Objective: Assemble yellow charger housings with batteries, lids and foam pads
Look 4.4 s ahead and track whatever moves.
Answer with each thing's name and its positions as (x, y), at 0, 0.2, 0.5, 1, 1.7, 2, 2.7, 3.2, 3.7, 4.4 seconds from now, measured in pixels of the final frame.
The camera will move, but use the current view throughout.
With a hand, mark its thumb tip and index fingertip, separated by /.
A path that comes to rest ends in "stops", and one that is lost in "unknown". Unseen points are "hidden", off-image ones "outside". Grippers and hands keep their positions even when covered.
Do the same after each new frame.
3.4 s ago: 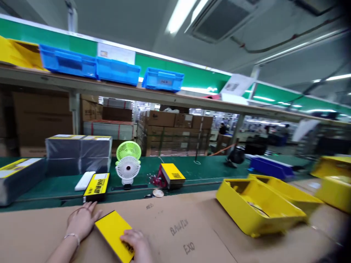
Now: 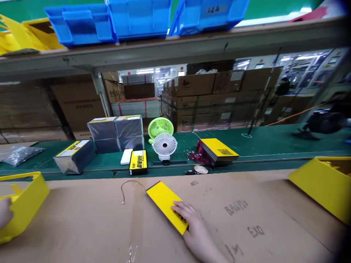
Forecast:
yellow charger housing: hidden hidden (145, 240) outside outside outside outside outside outside outside
yellow QR code panel with wire: (167, 207) (170, 205) (191, 200) (222, 199) (182, 194) (171, 189) (168, 206) (171, 210) (173, 211) (176, 212)
right hand: (187, 226)/(173, 209) (191, 225)/(176, 207) (199, 210)/(193, 201) (233, 220)/(226, 211) (203, 200)/(195, 188) (191, 191)/(185, 184) (183, 202)/(168, 184) (181, 198)/(183, 197) (163, 228)/(156, 228) (197, 207)/(188, 199)

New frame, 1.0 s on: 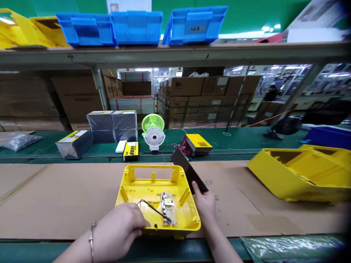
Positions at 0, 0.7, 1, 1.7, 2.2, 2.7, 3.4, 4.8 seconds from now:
yellow charger housing: (157, 199) (154, 205) (154, 205) (162, 205) (164, 203) (160, 204) (164, 202) (154, 180)
yellow QR code panel with wire: (189, 172) (157, 162) (150, 160) (148, 172) (150, 174) (151, 175) (153, 176) (154, 164)
left hand: (144, 227)/(149, 235) (134, 165)/(136, 160) (133, 162)/(135, 156) (139, 168)/(144, 162) (139, 166)/(140, 163) (145, 181)/(155, 178) (135, 172)/(139, 170) (126, 181)/(136, 178)
right hand: (192, 182)/(192, 180) (168, 162)/(167, 158) (163, 160)/(161, 157) (159, 169)/(151, 159) (158, 167)/(161, 167) (143, 183)/(139, 184) (166, 169)/(162, 166) (181, 178)/(176, 177)

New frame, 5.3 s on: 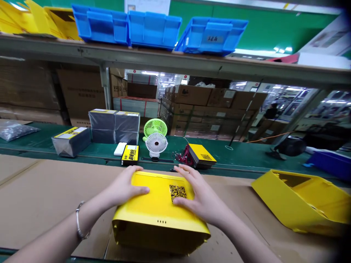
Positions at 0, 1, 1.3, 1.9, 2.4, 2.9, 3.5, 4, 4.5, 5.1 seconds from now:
yellow charger housing: (161, 210) (160, 203) (161, 209) (163, 217) stops
yellow QR code panel with wire: (162, 194) (161, 195) (161, 197) (150, 205) (150, 205) (150, 205) (150, 205) (150, 205) (150, 205) hidden
yellow and black printed faceplate label: (131, 153) (128, 159) (124, 135) (153, 257) outside (162, 250) (141, 228) (100, 190) (137, 215) (171, 206)
white 3M backing paper: hidden hidden (124, 135) (153, 257) outside (164, 249) (156, 254) hidden hidden hidden
left hand: (148, 189)/(142, 170) (122, 166)/(126, 164) (113, 143)/(112, 141) (160, 220)/(159, 196) (152, 232)/(190, 241) (151, 244)/(173, 223) (118, 200)/(159, 198) (65, 172)/(100, 153) (102, 208)/(124, 173) (155, 235)/(167, 181)
right hand: (176, 201)/(175, 172) (169, 174)/(171, 183) (170, 175)/(169, 183) (167, 213)/(161, 203) (175, 218)/(169, 218) (174, 219)/(173, 208) (195, 245)/(193, 258) unknown

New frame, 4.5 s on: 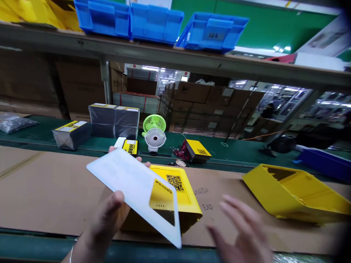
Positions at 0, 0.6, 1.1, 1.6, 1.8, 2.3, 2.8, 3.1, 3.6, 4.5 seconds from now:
yellow charger housing: (167, 201) (167, 201) (167, 201) (167, 201) (167, 201) (167, 201) (167, 201) (167, 201) (160, 198) (242, 188)
yellow and black printed faceplate label: (138, 194) (168, 187) (159, 183) (161, 184) (160, 184) (160, 184) (159, 184) (158, 184) (158, 186) hidden
left hand: (109, 184)/(127, 160) (153, 210)/(165, 167) (153, 207)/(154, 173) (158, 212)/(161, 173) (151, 201)/(155, 172) (156, 195)/(154, 167) (146, 195)/(148, 168) (154, 196)/(156, 168) (117, 210)/(120, 191) (166, 196)/(166, 194)

